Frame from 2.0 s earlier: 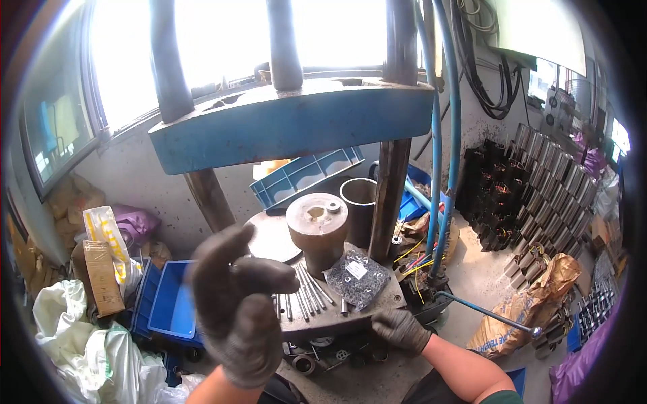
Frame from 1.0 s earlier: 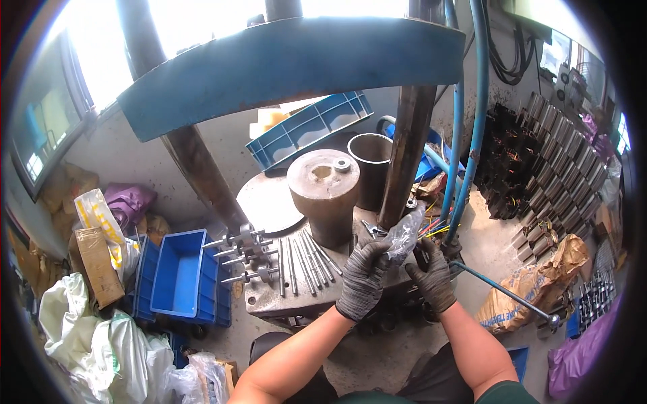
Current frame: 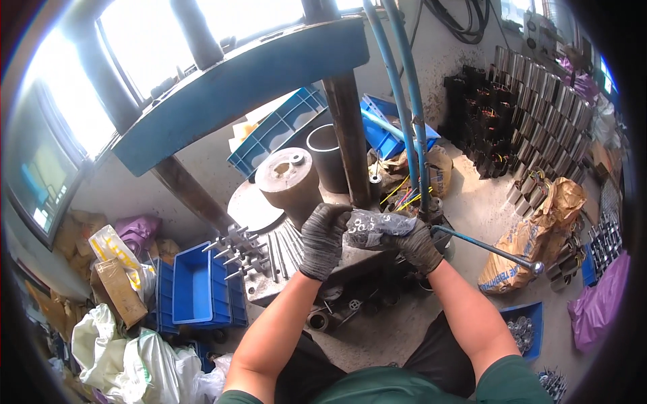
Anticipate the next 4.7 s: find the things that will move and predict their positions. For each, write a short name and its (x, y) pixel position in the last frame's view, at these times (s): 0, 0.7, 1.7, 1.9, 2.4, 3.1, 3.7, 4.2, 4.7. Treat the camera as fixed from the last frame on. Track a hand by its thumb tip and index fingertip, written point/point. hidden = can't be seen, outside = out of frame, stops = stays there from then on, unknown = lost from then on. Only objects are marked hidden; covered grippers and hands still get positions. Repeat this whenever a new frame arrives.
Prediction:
clear plastic bag of small metal rings: (376, 229) (391, 238) (333, 235) (341, 233) (327, 238) (327, 238) (326, 239) stops
metal scissors: hidden hidden hidden hidden hidden (336, 297) (312, 278) (311, 267) (312, 260)
left hand: (343, 213)/(345, 210) (364, 242)/(361, 233) (332, 238)/(331, 236) (326, 242)/(324, 243) (308, 249)/(309, 253) (305, 261)/(308, 267) (308, 264)/(311, 270) (307, 265)/(309, 269) (303, 265)/(306, 269)
right hand: (381, 240)/(385, 217) (395, 235)/(396, 224) (430, 276)/(431, 273) (442, 277)/(444, 273) (431, 291)/(434, 292) (330, 316)/(324, 304) (313, 289)/(302, 296) (318, 276)/(301, 290) (324, 264)/(303, 274)

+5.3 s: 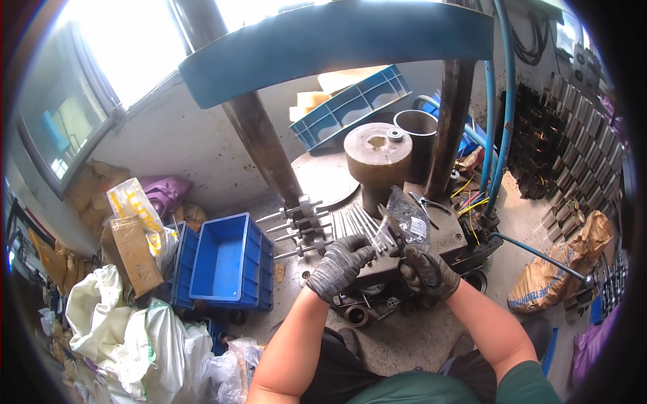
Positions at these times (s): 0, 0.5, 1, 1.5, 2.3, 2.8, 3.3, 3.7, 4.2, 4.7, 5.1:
clear plastic bag of small metal rings: (408, 219) (408, 219) (408, 219) (408, 219) (411, 230) (431, 214) (440, 334) (427, 313) stops
metal scissors: (397, 236) (433, 260) (459, 277) (478, 289) (479, 293) hidden hidden hidden hidden hidden hidden
round shallow metal dish: hidden hidden hidden hidden hidden hidden hidden hidden hidden (406, 316) (399, 342)
small strip of clear plastic: (381, 240) (199, 272) (106, 275) hidden hidden hidden hidden hidden hidden hidden hidden
left hand: (374, 251)/(374, 253) (335, 218)/(337, 219) (96, 281)/(108, 280) (286, 234)/(292, 230) (403, 221)/(394, 214) (435, 232)/(437, 226) (436, 338)/(438, 334) (419, 322)/(419, 309) (385, 298)/(377, 291) (402, 334)/(399, 334) (384, 336)/(382, 341)
right hand: (410, 247)/(392, 259) (455, 322)/(444, 308) (469, 320)/(460, 305) (476, 292)/(476, 290) (484, 296)/(482, 300) (475, 288)/(474, 277) (489, 291)/(487, 276) (490, 300)/(489, 285) (490, 299)/(488, 285) (486, 303)/(484, 290) (480, 299)/(476, 284)

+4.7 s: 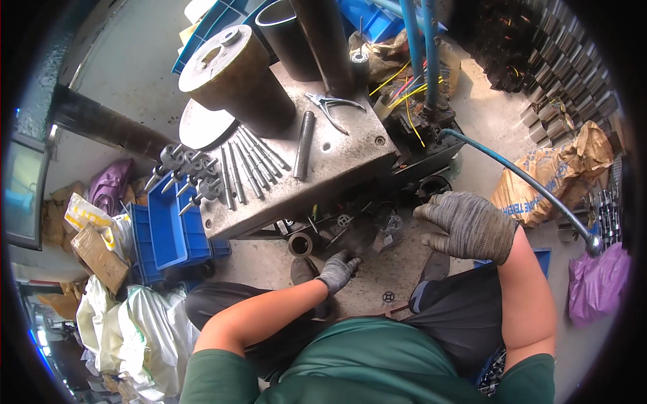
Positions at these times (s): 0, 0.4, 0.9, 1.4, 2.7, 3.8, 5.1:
round shallow metal dish: (356, 236) (348, 271) (327, 195) (357, 193) (381, 209) (411, 212) (398, 217)
left hand: (355, 259)/(353, 258) (330, 266)/(328, 273) (301, 215)/(307, 236) (321, 221)/(347, 216) (414, 259)/(408, 192) (377, 261)/(393, 225) (386, 258)/(393, 229)
right hand: (427, 238)/(424, 216) (421, 228)/(415, 204) (413, 225)/(408, 200) (419, 173)/(395, 161) (436, 187)/(384, 170) (453, 216)/(402, 157) (434, 215)/(389, 173)

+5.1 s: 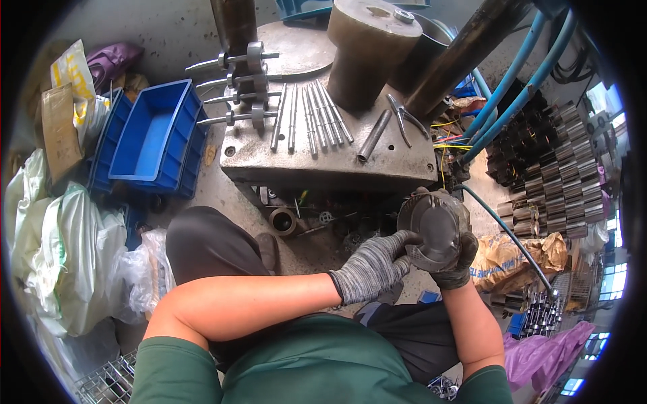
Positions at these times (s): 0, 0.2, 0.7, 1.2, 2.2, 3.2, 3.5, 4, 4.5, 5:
round shallow metal dish: (433, 231) (429, 231) (425, 224) (436, 228) (424, 219) (419, 246) (427, 250) (437, 222) (349, 245) (276, 219)
left hand: (407, 261)/(417, 240) (406, 248)/(410, 223) (421, 245)/(431, 237) (400, 230)/(409, 206) (398, 236)/(410, 224) (407, 300)/(438, 276) (399, 287)/(405, 273) (388, 224)/(389, 214) (335, 247)/(335, 247) (265, 238)/(259, 235)
right hand: (471, 238)/(433, 197) (472, 237)/(429, 192) (462, 243)/(435, 191) (482, 218)/(435, 195) (409, 250)/(417, 204) (456, 220)/(402, 217) (472, 236)/(414, 206) (436, 225)/(442, 193) (389, 246)/(385, 231) (384, 266)/(380, 251)

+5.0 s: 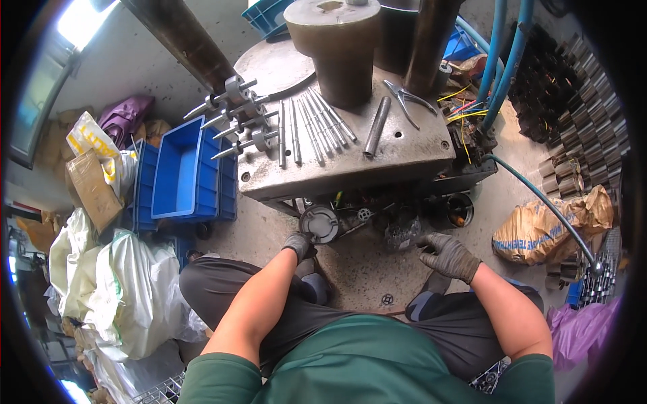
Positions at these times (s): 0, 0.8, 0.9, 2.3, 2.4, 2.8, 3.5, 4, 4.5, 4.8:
clear plastic bag of small metal rings: (401, 231) hidden hidden (361, 250) (358, 249) (366, 244) (366, 246) (365, 250) (357, 258) (356, 258)
left hand: (311, 244)/(306, 242) (414, 219)/(416, 221) (414, 218)/(415, 219) (327, 237)/(320, 228) (325, 235)/(321, 229) (341, 235)/(347, 233) (344, 236)/(346, 237) (340, 236)/(339, 233) (333, 237)/(335, 238) (332, 237)/(335, 236)
right hand: (423, 256)/(417, 241) (443, 246)/(439, 234) (441, 246)/(437, 234) (365, 234)/(347, 230) (363, 233)/(345, 230) (364, 227)/(362, 217) (362, 230)/(363, 218) (372, 224)/(366, 222) (354, 236)/(349, 229) (354, 238)/(349, 233)

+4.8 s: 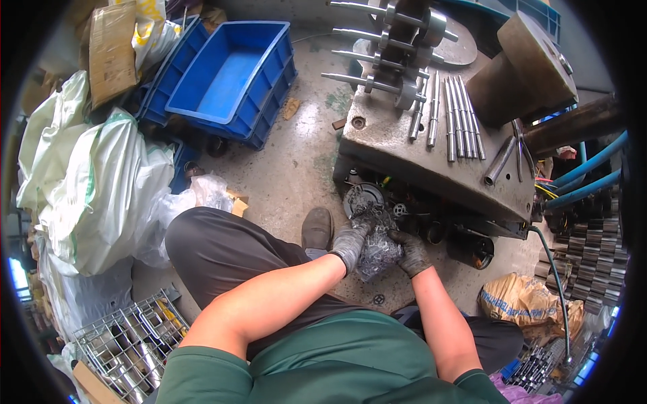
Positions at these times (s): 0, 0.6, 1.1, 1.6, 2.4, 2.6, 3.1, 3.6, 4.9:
clear plastic bag of small metal rings: (377, 250) (373, 251) (371, 253) (374, 251) (369, 253) (370, 254) (366, 253) (369, 253) (364, 252)
left hand: (369, 221)/(368, 220) (364, 220)/(368, 221) (357, 221)/(359, 222) (379, 221)/(377, 215) (372, 208)/(367, 205) (370, 205)/(365, 204) (369, 204)/(361, 205) (369, 214)/(359, 214) (360, 204)/(358, 192)
right hand: (391, 233)/(384, 223) (382, 231)/(375, 221) (373, 239)/(370, 225) (380, 246)/(374, 224) (377, 238)/(367, 226) (378, 237)/(367, 226) (376, 236)/(366, 229) (382, 230)/(371, 220) (377, 240)/(363, 231)

